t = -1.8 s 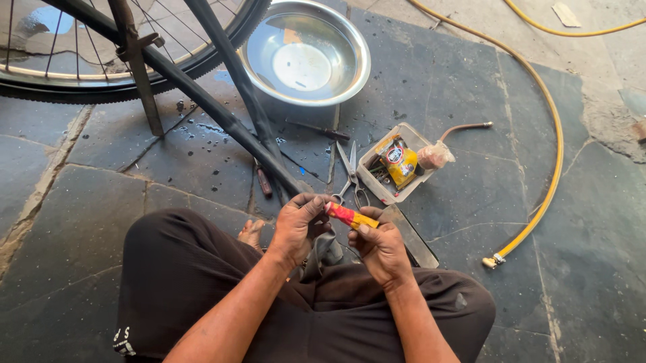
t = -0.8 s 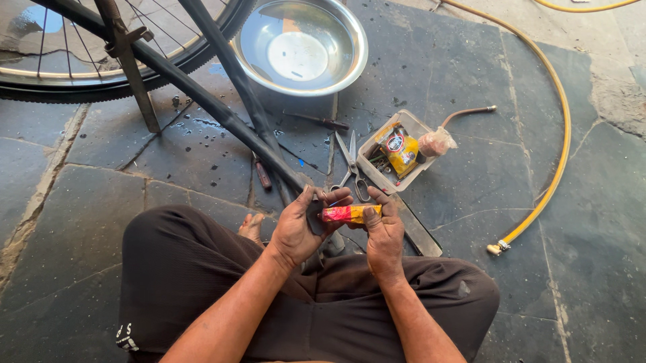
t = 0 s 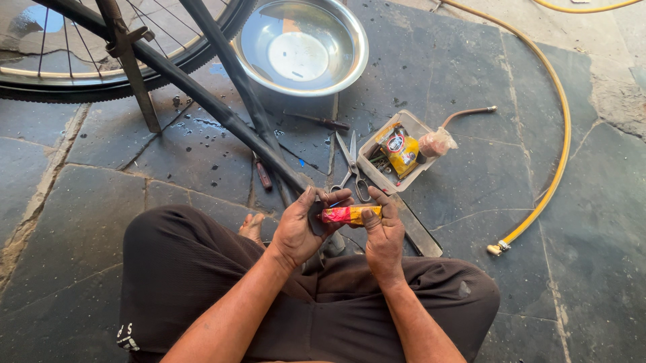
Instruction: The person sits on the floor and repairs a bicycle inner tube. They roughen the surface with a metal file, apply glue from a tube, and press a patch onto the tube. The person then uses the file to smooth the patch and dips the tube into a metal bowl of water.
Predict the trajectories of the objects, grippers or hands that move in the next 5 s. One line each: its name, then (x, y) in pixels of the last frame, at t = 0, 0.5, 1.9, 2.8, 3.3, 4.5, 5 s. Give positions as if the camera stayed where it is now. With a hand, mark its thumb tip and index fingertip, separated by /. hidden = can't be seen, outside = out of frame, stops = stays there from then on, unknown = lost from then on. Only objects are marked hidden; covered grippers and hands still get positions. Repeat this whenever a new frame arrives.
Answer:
red and yellow glue tube: (351, 215) (346, 215) hidden hidden hidden (369, 221) (361, 198)
black rubber patch: (316, 218) (315, 215) (310, 224) (307, 223) (295, 211) (304, 215) (317, 227)
left hand: (306, 186)/(323, 199) (303, 187)/(318, 192) (265, 170)/(326, 158) (252, 168)/(318, 155) (239, 165)/(304, 144) (307, 173)/(328, 176) (327, 193)/(329, 190)
right hand: (368, 210)/(367, 191) (352, 221)/(363, 199) (372, 220)/(361, 201) (332, 236)/(306, 211) (318, 235)/(296, 205) (386, 200)/(392, 174) (374, 196)/(382, 181)

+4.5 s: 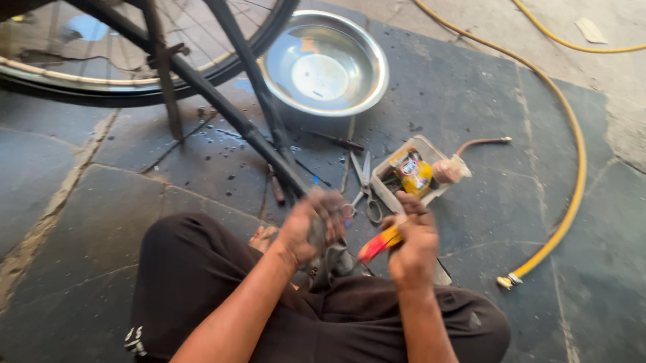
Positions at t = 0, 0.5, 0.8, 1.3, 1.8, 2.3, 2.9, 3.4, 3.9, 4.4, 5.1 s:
red and yellow glue tube: (381, 243) (374, 219) (369, 235) (361, 241) (367, 238) (383, 227) (383, 226) (400, 239) hidden hidden hidden
black rubber patch: (316, 232) (327, 245) (329, 235) (332, 238) (332, 240) (336, 243) (328, 233) (320, 224) (318, 225) (318, 224) hidden
small black glue cap: hidden (343, 215) hidden hidden hidden (348, 220) (350, 218) (376, 255) hidden hidden hidden
left hand: (322, 191)/(342, 195) (340, 212)/(342, 209) (320, 197)/(333, 203) (329, 200)/(341, 205) (330, 203)/(342, 211) (339, 214)/(351, 209) (348, 218)/(353, 213) (275, 177)/(326, 168) (281, 180)/(331, 173) (275, 177)/(330, 171) (285, 181)/(290, 182)
right hand: (399, 224)/(406, 198) (387, 219)/(395, 204) (385, 233)/(394, 206) (373, 236)/(378, 211) (369, 241)/(380, 216) (402, 228)/(413, 209) (399, 227)/(408, 212) (415, 225)/(426, 202) (330, 272)/(315, 236) (318, 273)/(311, 229) (316, 265)/(317, 236)

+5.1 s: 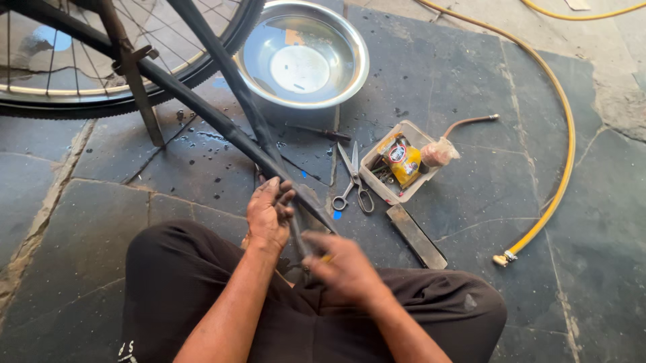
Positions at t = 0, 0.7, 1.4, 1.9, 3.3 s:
red and yellow glue tube: hidden (401, 217) (387, 268) (311, 287) (297, 260)
black bicycle inner tube: (268, 166) (289, 161) (234, 242) (230, 234) (226, 237)
small black glue cap: hidden (383, 230) (377, 302) (277, 329) hidden
left hand: (272, 178)/(277, 178) (330, 208)/(325, 192) (272, 339)/(226, 278) (282, 342)/(274, 330) (268, 351)/(276, 349)
right hand: (308, 260)/(307, 232) (415, 202)/(418, 193) (400, 239)/(389, 216) (331, 265)/(323, 229) (315, 245)/(309, 213)

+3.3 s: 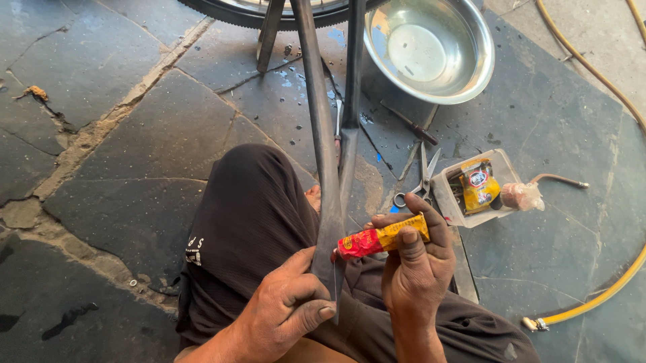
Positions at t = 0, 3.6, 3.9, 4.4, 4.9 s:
red and yellow glue tube: (382, 238) (407, 267) hidden hidden hidden
black bicycle inner tube: (329, 187) hidden (347, 199) (345, 196) (342, 190)
right hand: (412, 232)/(409, 199) (383, 280)/(390, 230) (370, 337)/(376, 271) (338, 327)/(347, 245) (345, 327)/(341, 253)

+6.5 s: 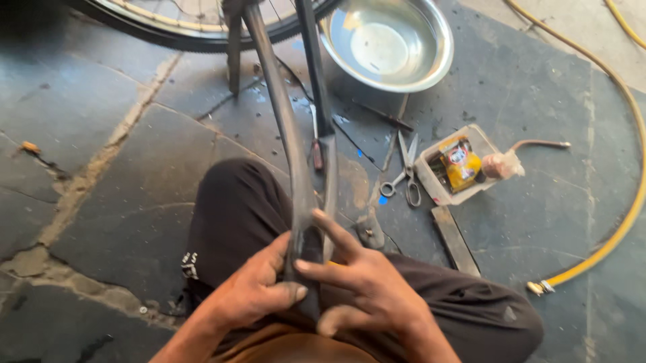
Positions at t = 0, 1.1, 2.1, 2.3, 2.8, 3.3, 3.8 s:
red and yellow glue tube: hidden (345, 238) (404, 255) (400, 255) (374, 248) (390, 203) (363, 199)
small black glue cap: hidden hidden (382, 288) (372, 293) (330, 274) hidden hidden
left hand: (300, 292)/(320, 238) (296, 292)/(315, 238) (314, 289)/(294, 211) (319, 289)/(327, 242) (331, 284)/(328, 278) (329, 291)/(325, 295) (328, 301)/(331, 296)
right hand: (322, 324)/(305, 254) (317, 305)/(311, 229) (420, 231)/(422, 204) (420, 230)/(422, 199) (398, 239)/(405, 200) (411, 197)/(423, 167) (378, 191)/(391, 162)

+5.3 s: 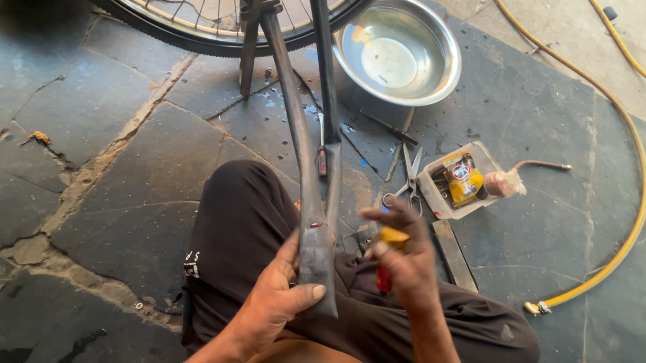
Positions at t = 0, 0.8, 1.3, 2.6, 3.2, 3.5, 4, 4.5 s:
red and yellow glue tube: (389, 257) (362, 252) (345, 249) (461, 220) (447, 204) stops
black rubber patch: hidden hidden hidden hidden hidden hidden (276, 280) (339, 273)
black bicycle inner tube: (310, 190) (312, 188) (312, 189) (295, 160) (309, 164) (309, 154) (304, 167) (360, 166)
left hand: (321, 289)/(317, 230) (315, 299)/(323, 232) (313, 299)/(320, 231) (286, 257)/(308, 230) (281, 250)/(317, 236) (273, 256)/(313, 238) (269, 259)/(303, 242) (354, 248)/(382, 227)
right hand: (380, 247)/(390, 203) (352, 257)/(322, 232) (341, 263)/(312, 237) (470, 208)/(455, 201) (475, 216)/(480, 214) (483, 215)/(481, 210) (512, 227)/(506, 221) (495, 215)/(490, 210)

